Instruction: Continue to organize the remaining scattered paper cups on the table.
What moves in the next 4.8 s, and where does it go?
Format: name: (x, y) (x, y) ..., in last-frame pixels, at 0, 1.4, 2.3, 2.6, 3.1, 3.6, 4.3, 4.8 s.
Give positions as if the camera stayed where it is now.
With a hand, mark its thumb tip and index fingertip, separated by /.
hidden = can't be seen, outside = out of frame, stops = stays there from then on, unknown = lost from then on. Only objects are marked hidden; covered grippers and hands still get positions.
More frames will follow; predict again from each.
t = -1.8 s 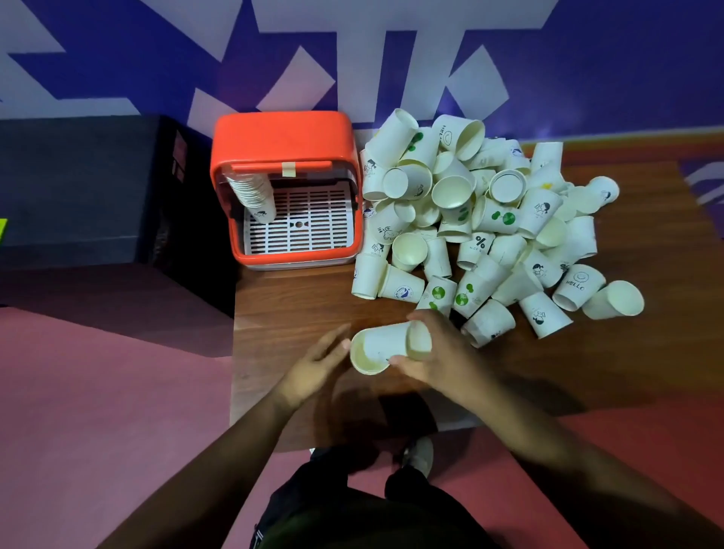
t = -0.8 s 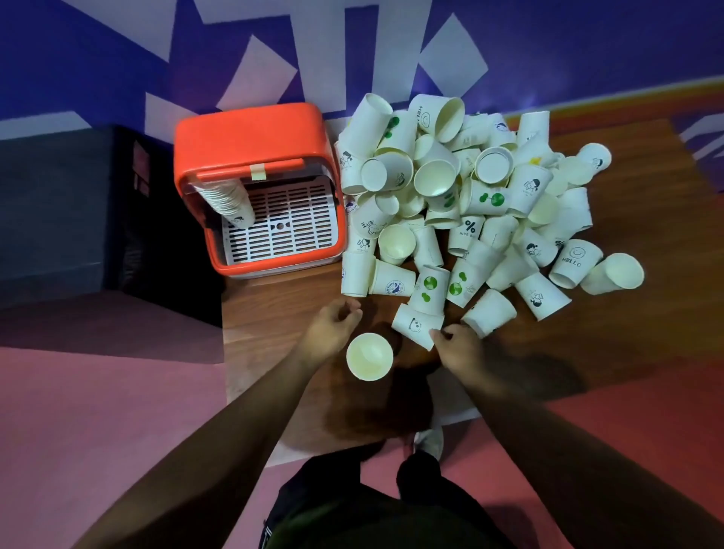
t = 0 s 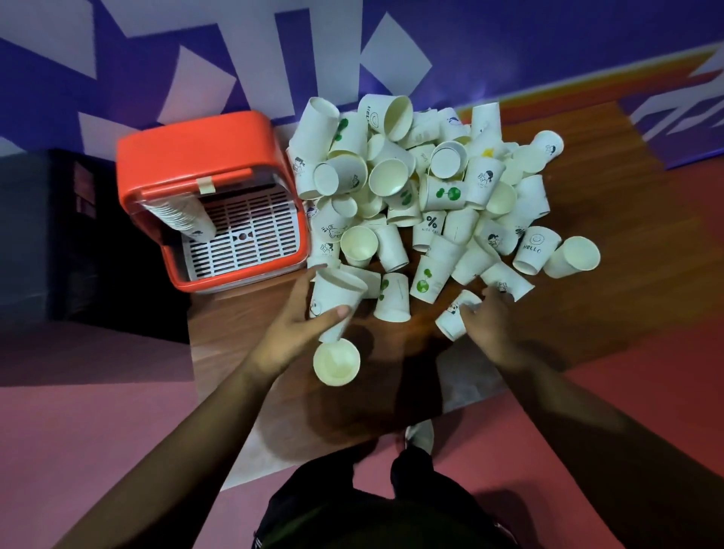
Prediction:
stack of white paper cups: (337, 362) (348, 390) (399, 368) (399, 368) (399, 368) (399, 368) (399, 368) (406, 357)
paper cup with black print: (458, 316) (354, 376) (387, 370) (387, 370) (387, 370) (387, 370) hidden hidden
paper cup with green circles: (393, 298) (393, 298) (398, 299) (408, 300) (375, 292) (373, 316) (412, 364) (403, 354)
paper cup with green circles: (430, 278) (430, 278) (430, 278) (430, 278) (430, 278) (428, 287) (428, 304) (443, 311)
left hand: (347, 308)/(332, 267) (339, 388)/(340, 355) (388, 305)/(387, 303) (412, 333)/(401, 283) (395, 316)/(380, 267) (381, 330)/(387, 277) (423, 391)/(437, 341) (414, 384)/(413, 321)
right hand: (465, 309)/(480, 303) (354, 404)/(346, 340) (415, 299)/(408, 304) (437, 277)/(416, 286) (416, 263)/(387, 284) (420, 272)/(448, 275) (424, 279)/(429, 298) (449, 307)/(450, 299)

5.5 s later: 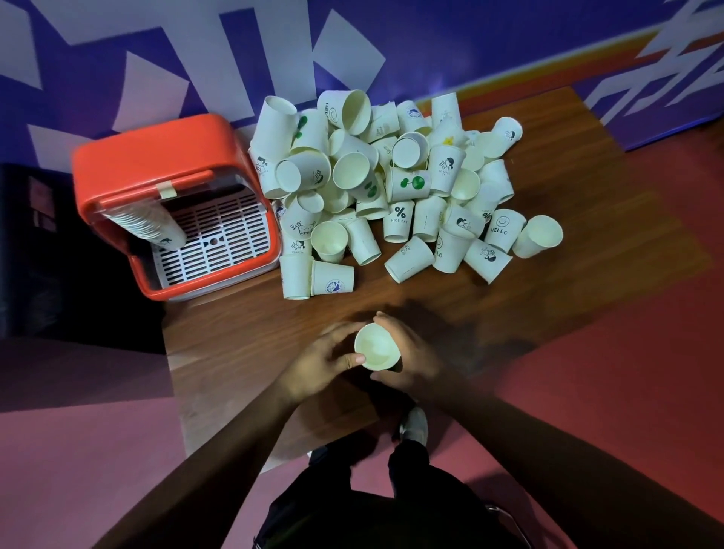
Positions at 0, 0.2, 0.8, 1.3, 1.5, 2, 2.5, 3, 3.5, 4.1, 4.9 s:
paper cup with faint print: (409, 259) (409, 259) (409, 250) (409, 253) (406, 260) (429, 278) (424, 309) (399, 325) (388, 345) (390, 342) hidden
paper cup with blue logo: (333, 278) (333, 278) (342, 282) (335, 278) (333, 280) (382, 340) (390, 348) hidden hidden hidden hidden
paper cup with girl drawing: (488, 260) (488, 260) (488, 260) (488, 260) (488, 260) (488, 260) (488, 260) (488, 260) (488, 260) (484, 269) (470, 279)
left hand: (366, 357)/(367, 325) (366, 347)/(365, 322) (341, 295)/(334, 262) (338, 300)/(321, 272) (337, 297)/(321, 269) (395, 355)/(384, 308) (394, 354)/(374, 303) (359, 339)/(365, 320) (373, 362)/(379, 323) (424, 268)/(416, 256) (471, 261)/(453, 223)
right hand: (372, 376)/(376, 317) (370, 377)/(376, 312) (412, 253)/(433, 238) (413, 259)/(431, 246) (417, 252)/(416, 270) (444, 270)/(443, 264) (429, 317)/(435, 272) (398, 344)/(407, 292) (383, 379)/(391, 320) (487, 295)/(504, 271) (490, 284)/(504, 268)

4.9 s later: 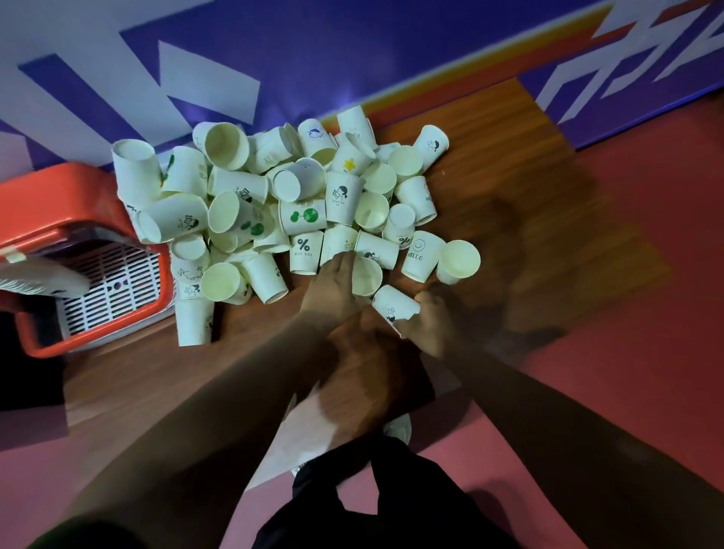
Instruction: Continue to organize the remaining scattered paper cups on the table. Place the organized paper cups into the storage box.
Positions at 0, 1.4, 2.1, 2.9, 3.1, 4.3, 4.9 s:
stack of white paper cups: hidden (252, 413) (248, 425) (122, 343) (48, 317) (79, 269) (80, 268)
white paper cup: (364, 275) (248, 411) hidden hidden hidden hidden hidden
paper cup with girl drawing: (396, 308) (287, 336) (271, 398) hidden hidden hidden hidden
left hand: (371, 300)/(353, 256) (259, 447)/(255, 373) (233, 433)/(241, 391) (80, 363)/(93, 342) (2, 349)/(23, 324) (62, 291)/(65, 272) (67, 293)/(62, 271)
right hand: (394, 323)/(416, 301) (255, 366)/(271, 311) (238, 454)/(227, 380) (114, 378)/(133, 313) (56, 356)/(61, 298) (82, 286)/(92, 268) (78, 275)/(99, 264)

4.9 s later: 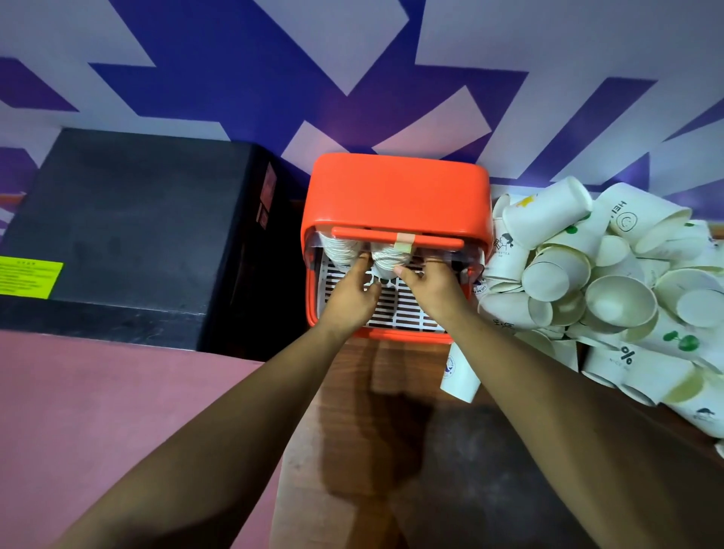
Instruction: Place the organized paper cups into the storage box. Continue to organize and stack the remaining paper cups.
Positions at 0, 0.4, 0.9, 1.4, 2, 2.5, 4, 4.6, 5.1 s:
white paper cup with small print: (462, 374) (462, 374) (468, 375) (454, 416) (509, 442) (549, 475) (609, 529) (609, 529) hidden
paper cup with girl drawing: (481, 343) (481, 343) (481, 343) (481, 343) (481, 343) (482, 353) (496, 386) (511, 433) (506, 443)
white paper cup: (534, 345) (534, 345) (534, 345) (529, 356) (552, 430) (520, 450) (520, 451) hidden hidden
paper cup with black print: (565, 354) (565, 354) (565, 354) (565, 354) (565, 354) (565, 354) (593, 424) (599, 441) (614, 452)
left hand: (376, 281)/(371, 252) (396, 347)/(405, 344) (459, 366)/(465, 370) (466, 425)/(453, 383) (494, 459)/(498, 408) (470, 383)/(462, 358) (495, 414)/(492, 348) (518, 477)/(515, 425) (514, 485)/(515, 416)
right hand: (395, 270)/(406, 262) (484, 352)/(490, 324) (482, 399)/(480, 365) (536, 399)/(546, 374) (559, 458)/(565, 458) (506, 480)/(517, 414) (593, 427)/(609, 421) (595, 451)/(637, 417) (610, 462)/(654, 431)

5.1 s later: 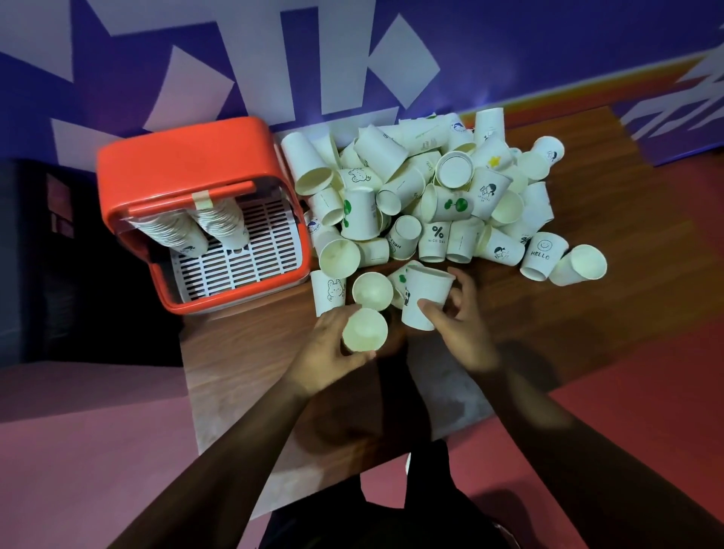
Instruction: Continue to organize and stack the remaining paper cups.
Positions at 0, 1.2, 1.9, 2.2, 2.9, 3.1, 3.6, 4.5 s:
paper cup with black print: (425, 297) (361, 356) (364, 358) hidden hidden hidden hidden hidden
paper cup with rabbit drawing: (328, 292) (329, 296) (308, 334) (362, 341) (389, 358) (402, 353) hidden hidden
paper cup with green circles: (403, 282) (403, 282) (474, 325) (459, 309) (427, 305) (429, 301) (417, 332) (416, 341)
left hand: (372, 355)/(360, 307) (338, 296)/(317, 284) (312, 331)/(285, 330) (373, 356)/(339, 311) (397, 371)/(373, 328) (408, 373)/(388, 328) (355, 329)/(344, 308) (381, 301)/(377, 299)
right hand: (422, 304)/(445, 270) (358, 392)/(368, 325) (468, 340)/(492, 324) (455, 325)/(470, 299) (427, 318)/(447, 287) (428, 316)/(440, 280) (414, 368)/(408, 303) (461, 201)/(484, 159)

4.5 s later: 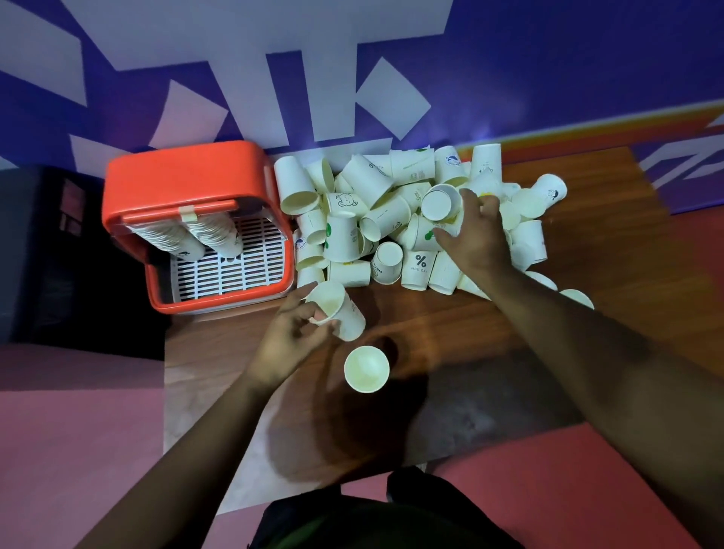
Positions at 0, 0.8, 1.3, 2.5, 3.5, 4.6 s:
white paper cup: (337, 310) (372, 367) (376, 368) hidden hidden hidden
paper cup with line drawing: (441, 204) (442, 198) (398, 318) (406, 349) hidden hidden
paper cup with girl drawing: (474, 285) (474, 285) (474, 285) (481, 276) (430, 328) (421, 363)
white paper cup: (310, 278) (310, 278) (310, 278) (310, 278) (313, 287) (385, 336)
left hand: (338, 325)/(334, 323) (378, 399)/(376, 341) (392, 355)/(367, 291) (421, 372)/(398, 328) (327, 283)/(299, 311) (398, 351)/(382, 307)
right hand: (434, 234)/(461, 196) (439, 212)/(458, 182) (424, 307)/(420, 313) (473, 299)/(487, 273) (422, 347)/(438, 303) (453, 319)/(471, 295)

